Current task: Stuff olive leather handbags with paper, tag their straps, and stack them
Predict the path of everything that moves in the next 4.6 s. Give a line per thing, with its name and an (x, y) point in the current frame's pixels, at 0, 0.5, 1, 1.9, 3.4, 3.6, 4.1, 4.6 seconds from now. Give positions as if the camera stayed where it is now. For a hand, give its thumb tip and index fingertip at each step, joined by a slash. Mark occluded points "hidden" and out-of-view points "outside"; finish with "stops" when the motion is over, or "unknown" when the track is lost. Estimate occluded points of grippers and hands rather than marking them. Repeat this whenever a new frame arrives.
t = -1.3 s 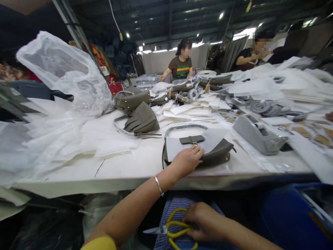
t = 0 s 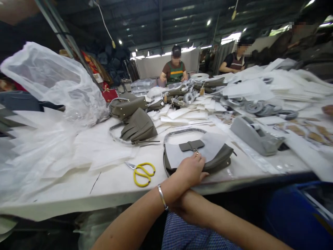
folded white foam pad: hidden hidden (180, 110) (180, 110) (180, 110) (180, 110) (178, 111) (187, 145)
left hand: (209, 173)/(205, 161) (207, 172)/(205, 156) (196, 165)/(200, 154) (188, 170)/(200, 160) (199, 177)/(203, 160) stops
right hand: (166, 203)/(168, 199) (215, 158)/(206, 152) (215, 163)/(203, 150) (196, 148)/(188, 148) (197, 154)/(196, 157) (196, 154)/(197, 155) (181, 121)/(178, 118) (206, 147)/(193, 143)

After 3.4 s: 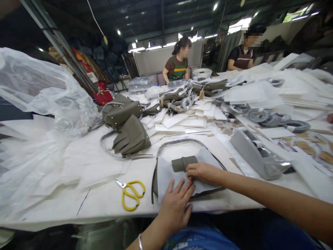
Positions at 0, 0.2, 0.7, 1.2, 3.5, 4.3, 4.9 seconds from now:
folded white foam pad: (175, 120) (175, 120) (174, 121) (179, 169) hidden (202, 169) (197, 172)
white foam roll: hidden hidden hidden hidden (229, 227) (210, 195) (211, 194)
right hand: (190, 177)/(189, 181) (189, 177)/(190, 178) (177, 132)/(174, 128) (200, 172)/(186, 166) outside/(227, 228) (194, 205)/(189, 200) (217, 205)/(206, 200)

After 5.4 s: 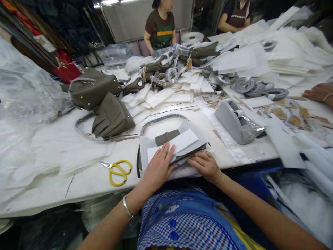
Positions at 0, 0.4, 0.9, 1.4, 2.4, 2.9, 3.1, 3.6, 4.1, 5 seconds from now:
olive handbag with foam-covered flap: (171, 146) (170, 147) (170, 149) (170, 148) (169, 147) (166, 145) (167, 144) (166, 143) stops
folded white foam pad: (174, 144) (171, 147) (172, 149) (170, 150) (170, 149) (168, 145) (167, 144) (165, 143) stops
clear plastic strip: hidden hidden hidden hidden hidden hidden hidden (226, 134) (224, 135) (207, 166)
left hand: (175, 166)/(175, 147) (172, 163)/(176, 149) (175, 164)/(183, 148) (168, 165)/(181, 152) (168, 165)/(180, 154) (174, 162)/(178, 149) (170, 158)/(176, 148) (167, 156)/(174, 146) (166, 156)/(172, 144) (167, 155)/(173, 143)
right hand: (194, 163)/(188, 161) (197, 153)/(186, 145) (199, 152)/(189, 147) (197, 157)/(188, 151) (200, 153)/(202, 152) (195, 146)/(196, 145) (202, 144)/(198, 146) (230, 142)/(226, 142) (223, 142)/(220, 143) unknown

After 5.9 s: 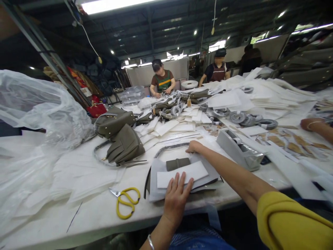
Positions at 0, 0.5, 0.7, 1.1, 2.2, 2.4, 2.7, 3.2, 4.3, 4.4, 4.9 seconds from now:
clear plastic strip: (193, 149) (190, 145) (193, 161) (198, 174) (199, 177) (198, 177) (197, 169) (199, 171) (198, 175) (199, 175) (205, 197)
left hand: (185, 189)/(192, 180) (181, 184)/(190, 175) (181, 183)/(189, 174) (182, 184)/(189, 174) (193, 183)/(196, 173) (194, 184)/(199, 174) (195, 184)/(199, 174) (195, 185)/(200, 175) (196, 186)/(199, 174) (200, 187)/(199, 173) (199, 184)/(198, 173)
right hand: (183, 148)/(184, 146) (187, 150)/(186, 144) (197, 159)/(191, 158) (205, 177)/(194, 177) (210, 189)/(200, 185) (211, 193)/(202, 190) (199, 168)/(193, 163) (189, 161)/(189, 161) (210, 189)/(203, 187) (210, 189)/(202, 186) (218, 206)/(210, 196)

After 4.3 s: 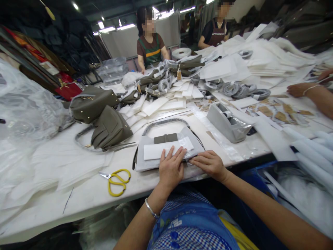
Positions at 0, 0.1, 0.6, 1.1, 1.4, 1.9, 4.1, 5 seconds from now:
clear plastic strip: (187, 151) (187, 151) (193, 169) (191, 168) (192, 174) (188, 154) (188, 145) (186, 147)
right hand: (197, 163)/(189, 162) (196, 163)/(189, 161) (203, 176)/(196, 169) (200, 176)/(193, 175) (203, 186)/(194, 186) (196, 159)/(191, 161) (255, 108)/(246, 114) (241, 144)/(240, 145)

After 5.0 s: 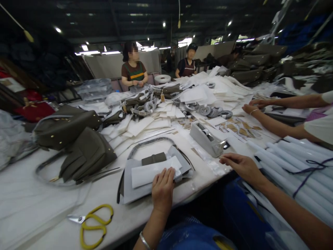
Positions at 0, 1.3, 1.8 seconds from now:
piece of clear tape: (217, 162) (171, 165) (169, 160)
right hand: (221, 159)/(220, 160) (172, 164)/(170, 161) (166, 160)/(166, 153)

